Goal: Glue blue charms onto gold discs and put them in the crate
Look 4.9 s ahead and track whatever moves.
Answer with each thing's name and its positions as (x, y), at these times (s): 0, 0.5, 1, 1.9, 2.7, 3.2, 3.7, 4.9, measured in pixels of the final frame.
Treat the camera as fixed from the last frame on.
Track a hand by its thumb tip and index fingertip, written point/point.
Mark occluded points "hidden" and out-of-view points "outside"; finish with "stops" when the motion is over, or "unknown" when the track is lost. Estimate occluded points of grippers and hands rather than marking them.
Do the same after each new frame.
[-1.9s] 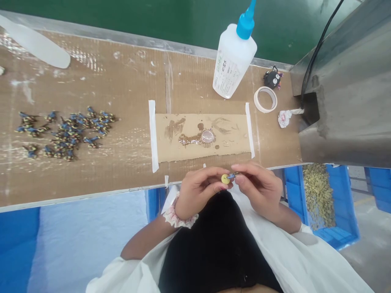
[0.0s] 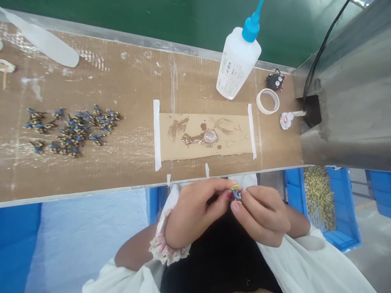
gold disc: (235, 187) (236, 188) (238, 189) (237, 185) (239, 186) (241, 191) (244, 191) (239, 192)
blue and gold charm: (237, 195) (237, 195) (239, 196) (238, 193) (243, 193) (244, 197) (245, 198) (238, 201)
left hand: (230, 190)/(236, 189) (230, 192)/(239, 187) (230, 194)/(242, 192) (232, 189)/(240, 183) (234, 192)/(243, 188) (237, 197)/(246, 196) (241, 194)/(249, 198) (235, 194)/(235, 198)
right hand: (242, 201)/(235, 210) (237, 204)/(232, 207) (241, 204)/(234, 208) (233, 204)/(232, 205) (252, 205)/(243, 203) (246, 207)/(242, 213) (249, 204)/(244, 214) (235, 210)/(232, 216)

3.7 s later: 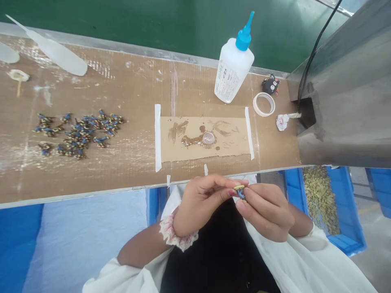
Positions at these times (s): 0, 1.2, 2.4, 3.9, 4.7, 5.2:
gold disc: (239, 186) (235, 188) (237, 187) (241, 179) (241, 188) (242, 194)
blue and gold charm: (241, 194) (234, 196) (239, 195) (246, 173) (242, 180) (243, 186)
left hand: (237, 190)/(243, 193) (231, 190)/(231, 194) (233, 190)/(231, 194) (241, 180)/(237, 184) (235, 186)/(239, 189) (237, 194)/(241, 195)
right hand: (244, 199)/(240, 209) (231, 205)/(228, 211) (242, 188)/(241, 191) (250, 168)/(251, 169) (246, 177)/(248, 180) (247, 184)/(251, 185)

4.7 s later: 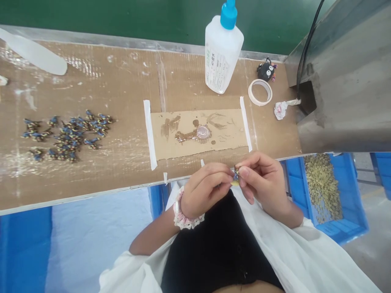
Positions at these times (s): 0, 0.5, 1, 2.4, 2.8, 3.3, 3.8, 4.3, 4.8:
gold disc: (235, 182) (235, 188) (232, 195) (237, 200) (240, 201) (242, 203) (243, 204) (239, 202) (236, 197)
blue and gold charm: (236, 174) (236, 180) (234, 184) (240, 187) (244, 190) (247, 192) (248, 193) (245, 191) (241, 185)
left hand: (229, 180)/(232, 184) (231, 188)/(235, 189) (228, 195)/(232, 193) (230, 202)/(233, 198) (233, 202)/(236, 198) (237, 207)/(238, 203) (237, 205)/(239, 203) (234, 206)/(236, 203) (230, 197)/(234, 195)
right hand: (239, 171)/(242, 174) (240, 178)/(244, 179) (234, 207)/(233, 189) (243, 182)/(245, 198) (248, 185)/(248, 199) (249, 188)/(249, 199) (250, 190)/(257, 205) (250, 191)/(265, 207) (241, 182)/(249, 202)

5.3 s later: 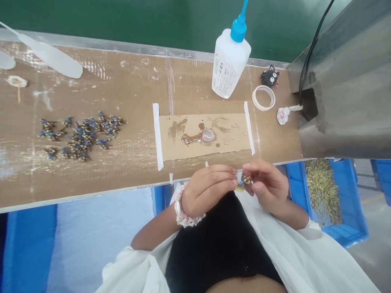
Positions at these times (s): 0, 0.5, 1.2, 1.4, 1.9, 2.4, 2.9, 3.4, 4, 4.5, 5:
gold disc: (239, 189) (238, 183) (233, 175) (231, 175) (232, 177) (234, 178) (237, 179) (238, 181) (238, 182) (234, 174) (242, 179)
blue and gold charm: (244, 181) (241, 175) (239, 172) (237, 175) (231, 186) (233, 188) (236, 189) (238, 190) (239, 191) (234, 182) (243, 174)
left hand: (230, 186)/(239, 187) (235, 182)/(237, 182) (228, 175)/(233, 178) (225, 178)/(231, 177) (225, 180)/(233, 177) (228, 179)/(236, 179) (233, 182)/(239, 181) (233, 182)/(240, 185) (233, 183)/(241, 184) (231, 175)/(232, 176) (242, 176)/(238, 183)
right hand: (253, 188)/(245, 171) (247, 169)/(245, 170) (247, 175)/(247, 169) (244, 182)/(237, 182) (238, 196)/(234, 198) (238, 185)/(234, 176) (239, 182)/(237, 181) (241, 183)/(239, 184) (242, 182)/(240, 185) (237, 178)/(236, 174) (245, 177)/(242, 172)

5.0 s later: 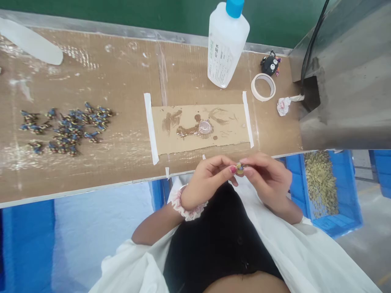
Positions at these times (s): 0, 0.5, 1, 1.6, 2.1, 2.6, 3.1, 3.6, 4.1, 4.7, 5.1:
gold disc: (239, 172) (240, 173) (239, 171) (223, 160) (214, 153) (214, 158) (183, 173) (137, 197) (117, 203) hidden hidden
blue and gold charm: (241, 167) (243, 165) (241, 163) (223, 161) (213, 159) (214, 162) (184, 172) (141, 192) (118, 196) hidden hidden
left hand: (239, 169)/(236, 176) (236, 166)/(237, 177) (235, 167)/(236, 176) (225, 157)/(227, 156) (184, 167)/(182, 164) (198, 172)/(200, 166) (186, 182)/(187, 182) (133, 199)/(143, 191) (112, 207)/(113, 204) (105, 180)/(104, 181) (109, 178)/(106, 180)
right hand: (243, 169)/(240, 165) (248, 159)/(248, 161) (246, 155)/(247, 161) (241, 147)/(245, 156) (213, 162)/(215, 151) (207, 166)/(213, 162) (179, 163)/(191, 180) (125, 193)/(143, 188) (119, 203)/(124, 188) (152, 180)/(158, 175) (150, 180)/(156, 177)

